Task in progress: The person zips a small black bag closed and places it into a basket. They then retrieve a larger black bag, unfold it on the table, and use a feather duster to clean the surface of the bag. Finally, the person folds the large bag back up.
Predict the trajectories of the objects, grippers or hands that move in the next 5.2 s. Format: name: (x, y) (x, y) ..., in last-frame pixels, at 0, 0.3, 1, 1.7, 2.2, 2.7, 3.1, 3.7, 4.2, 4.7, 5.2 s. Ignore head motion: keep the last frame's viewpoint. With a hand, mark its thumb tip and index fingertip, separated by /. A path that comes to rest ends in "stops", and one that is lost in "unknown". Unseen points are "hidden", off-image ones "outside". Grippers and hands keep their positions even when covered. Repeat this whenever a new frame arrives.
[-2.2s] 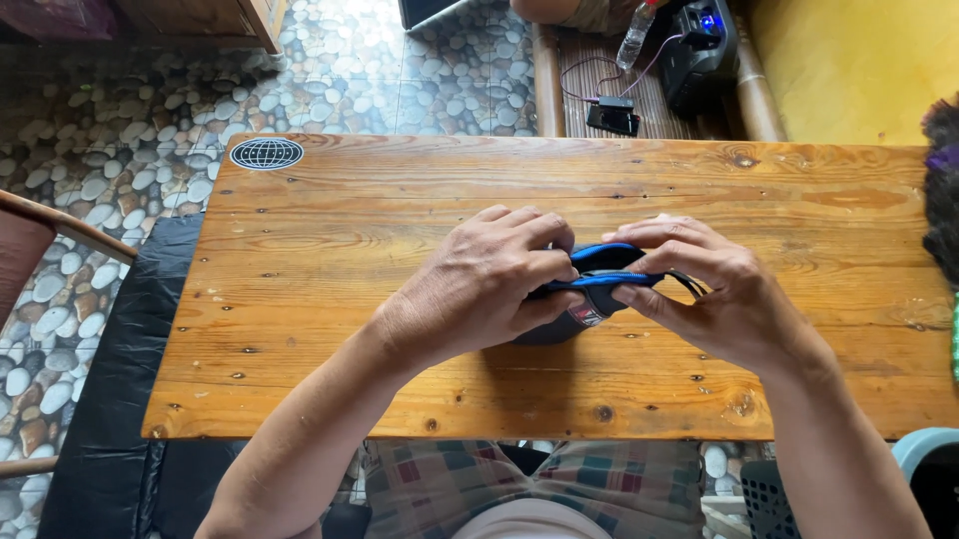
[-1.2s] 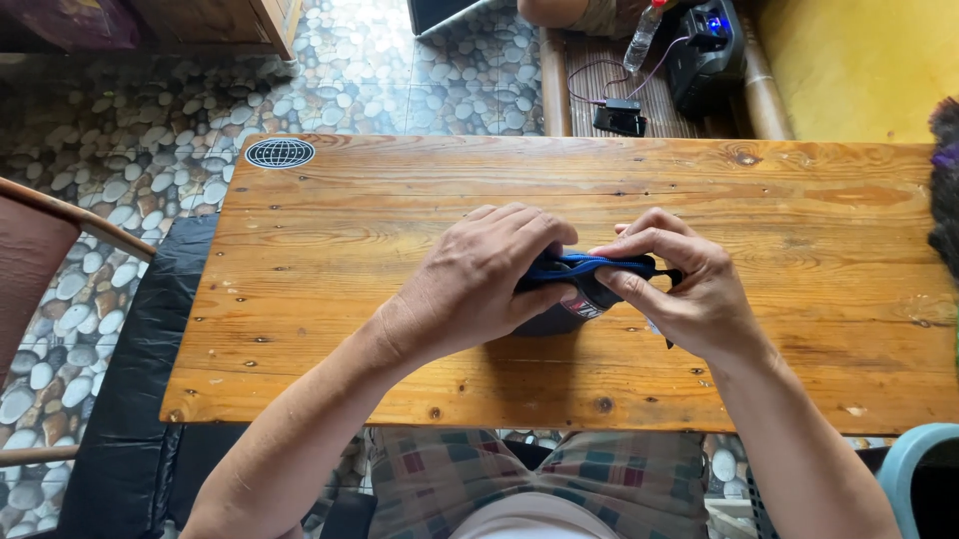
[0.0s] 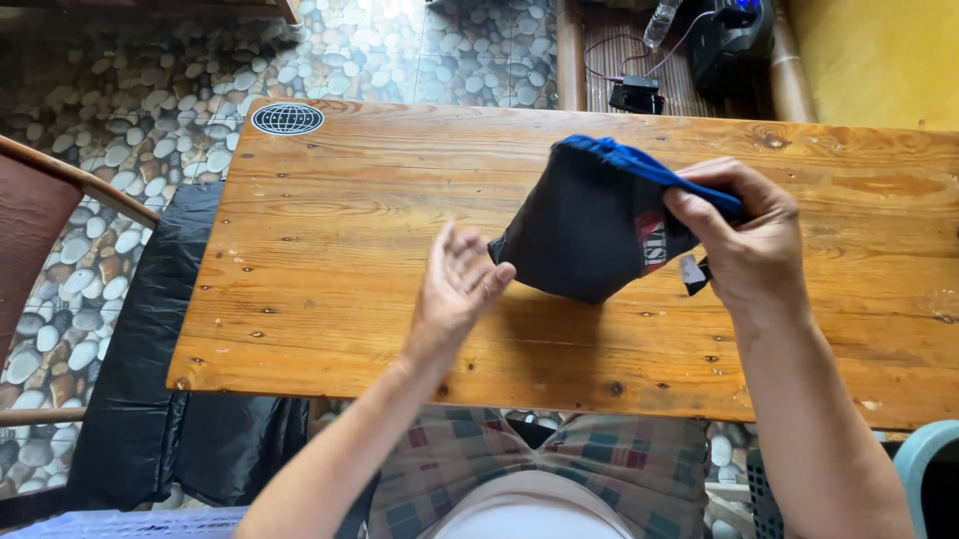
small black pouch with blue zipper: (592, 222) (569, 233) (572, 270) (559, 281) (559, 283) (556, 285) (551, 281) (556, 281) (553, 284) (530, 290) (521, 294)
left hand: (504, 270)/(452, 221) (547, 298)/(529, 250) (561, 302)/(528, 168) (567, 250)/(564, 224) (571, 242)/(567, 221) (565, 229)/(564, 217) (533, 237)/(544, 225) (533, 244)/(529, 207) (559, 244)/(561, 223) (563, 240)/(555, 225) (548, 235)/(546, 227)
right hand: (674, 193)/(679, 186) (663, 207)/(669, 201) (623, 254)/(626, 235) (605, 250)/(611, 238) (593, 261)/(596, 219) (590, 248)/(595, 229) (586, 251)/(592, 232) (589, 247)/(593, 227) (587, 248)/(592, 227) (520, 250)/(558, 210) (530, 218)/(539, 207)

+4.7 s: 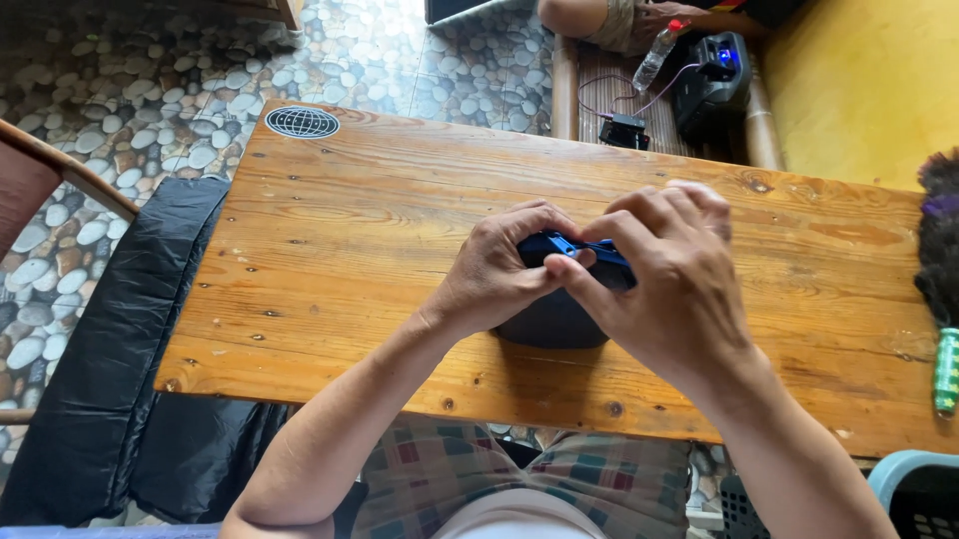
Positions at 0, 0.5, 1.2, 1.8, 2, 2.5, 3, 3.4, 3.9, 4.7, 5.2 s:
small black pouch with blue zipper: (557, 307) (549, 310) (553, 316) (567, 295) (563, 293) (612, 315) (634, 300) (649, 294) (656, 299) (661, 310) (659, 311)
left hand: (592, 261)/(585, 246) (580, 255)/(576, 248) (588, 253)/(587, 235) (573, 238)/(583, 220) (566, 240)/(575, 221) (636, 291)/(661, 248) (664, 298)/(643, 267) (661, 291)/(635, 284) (669, 285)/(674, 273) (664, 306)/(640, 300) (663, 292)/(655, 281)
right hand: (551, 268)/(589, 232) (565, 238)/(573, 228) (580, 223)/(566, 210) (633, 218)/(622, 196) (663, 258)/(680, 199) (656, 307)/(678, 264) (664, 302)/(669, 275) (670, 296)/(675, 283) (670, 300)/(677, 293) (671, 303)/(685, 293) (663, 302)/(671, 283)

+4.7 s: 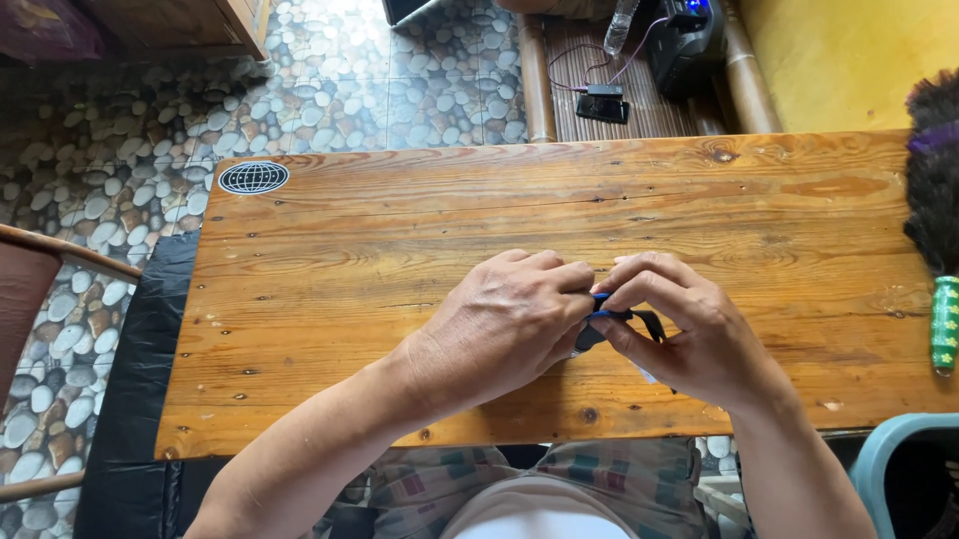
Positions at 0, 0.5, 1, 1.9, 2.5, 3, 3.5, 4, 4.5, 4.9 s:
small black pouch with blue zipper: (589, 332) (586, 334) (575, 332) (541, 333) (552, 335) (567, 342) (563, 263) (569, 247) (559, 247) (570, 252)
left hand: (591, 328)/(566, 326) (585, 316)/(574, 308) (571, 306)/(588, 276) (508, 298)/(512, 308) (520, 293)/(538, 282) (581, 280)/(593, 285) (552, 232)/(503, 159) (561, 213)/(545, 176) (554, 245)/(544, 198) (548, 244)/(536, 187)
right hand: (600, 323)/(610, 312) (596, 320)/(598, 301) (591, 320)/(588, 281) (585, 314)/(579, 295) (586, 310)/(586, 293) (581, 316)/(586, 301) (643, 245)/(641, 245) (591, 242)/(590, 198) (555, 249)/(562, 204) (586, 216)/(606, 208)

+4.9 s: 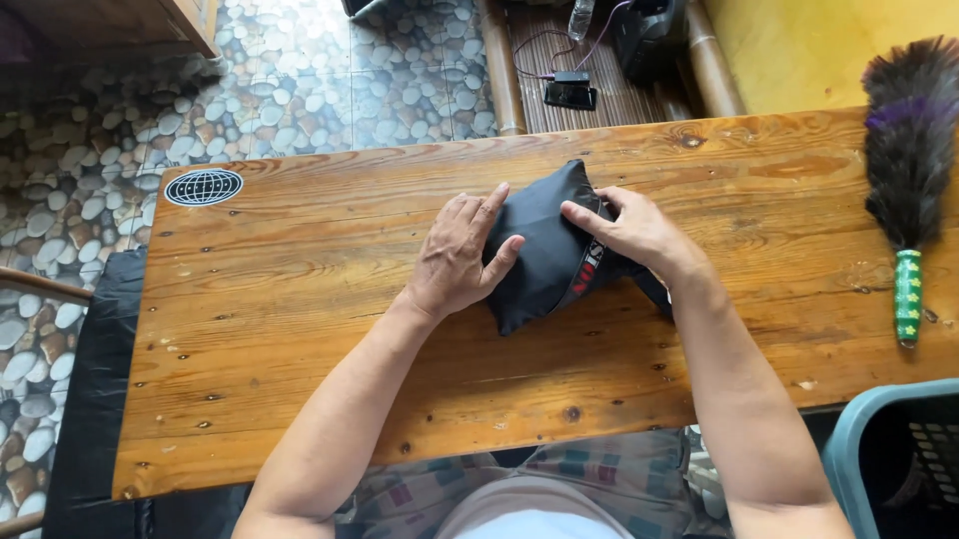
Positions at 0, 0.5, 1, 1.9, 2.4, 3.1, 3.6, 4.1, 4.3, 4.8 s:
small black pouch with blue zipper: (545, 249) (521, 218) (518, 223) (514, 230) (510, 228) (508, 228) (504, 230) (511, 232) (518, 227) (545, 248)
feather duster with green handle: (907, 183) (907, 183) (907, 183) (907, 183) (907, 183) (746, 202) (585, 252) (624, 264) (631, 270) (710, 245)
left hand: (522, 242)/(507, 183) (464, 183)/(469, 200) (461, 178)/(459, 199) (447, 167)/(462, 197) (427, 180)/(457, 190) (426, 177)/(457, 185) (401, 180)/(452, 176) (462, 195)/(465, 198) (484, 211)/(469, 193) (505, 280)/(562, 293)
right hand: (560, 211)/(580, 201) (571, 182)/(566, 183) (561, 188)/(564, 185) (557, 187)/(561, 190) unknown

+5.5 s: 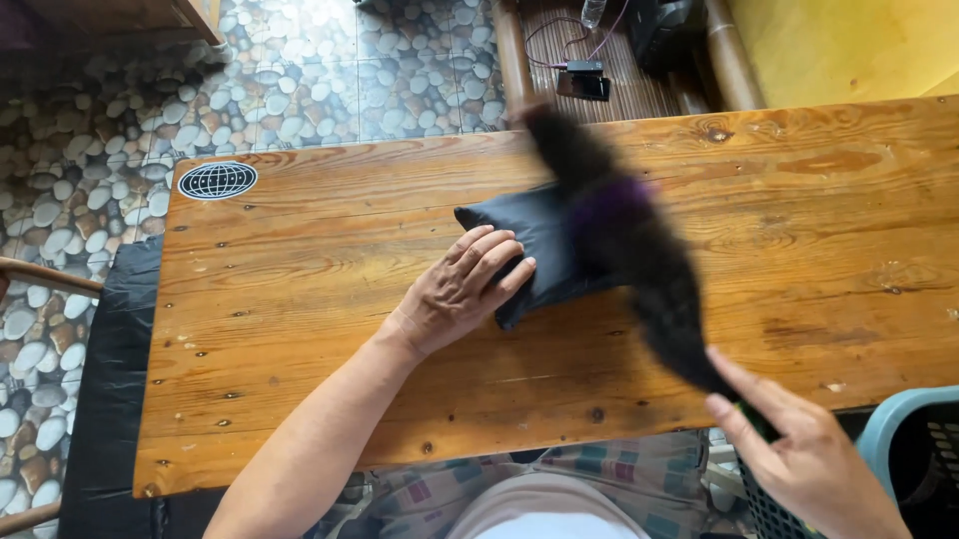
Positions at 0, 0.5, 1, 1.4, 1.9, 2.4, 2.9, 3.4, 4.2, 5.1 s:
small black pouch with blue zipper: (550, 252) (537, 214) (475, 217) (484, 215) (492, 228) (498, 233) (517, 241) (511, 243) (573, 261) outside
feather duster with green handle: (641, 262) (722, 210) (625, 235) (602, 324) (785, 178) (834, 191) (897, 207) stops
left hand: (493, 272)/(527, 265) (506, 269)/(472, 209) (402, 194)/(422, 185) (384, 193)/(443, 181) (405, 193)/(463, 192) (419, 195)/(443, 191) (423, 194)/(452, 199) (438, 195)/(450, 209) (499, 231)/(513, 238) outside
right hand: (715, 408)/(711, 344) (730, 377)/(727, 339) (654, 372)/(664, 323) (666, 402)/(638, 367) (802, 271)/(824, 257) unknown

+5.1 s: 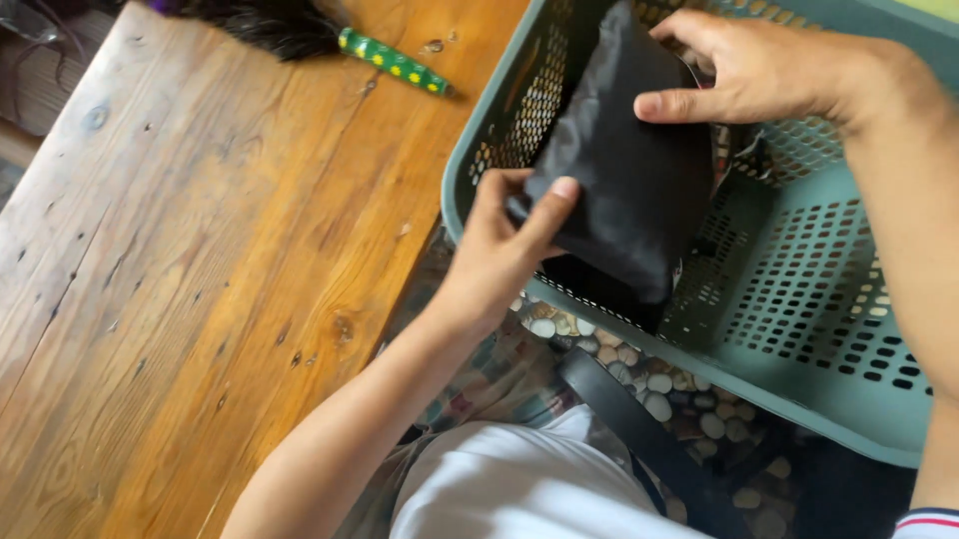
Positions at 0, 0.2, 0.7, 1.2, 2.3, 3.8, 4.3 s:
small black pouch with blue zipper: (626, 157) (691, 182) (729, 269) (717, 296) hidden hidden hidden
feather duster with green handle: (277, 25) (277, 25) (277, 25) (277, 25) (233, 0) hidden hidden
left hand: (563, 186)/(546, 187) (648, 203)/(611, 209) (671, 267)/(635, 249) (618, 235)/(594, 204) (128, 427)/(126, 407) outside outside
right hand: (641, 108)/(646, 53) (695, 143)/(697, 77) (721, 236)/(729, 196) (702, 286)/(729, 231) (297, 122)/(307, 98) outside outside

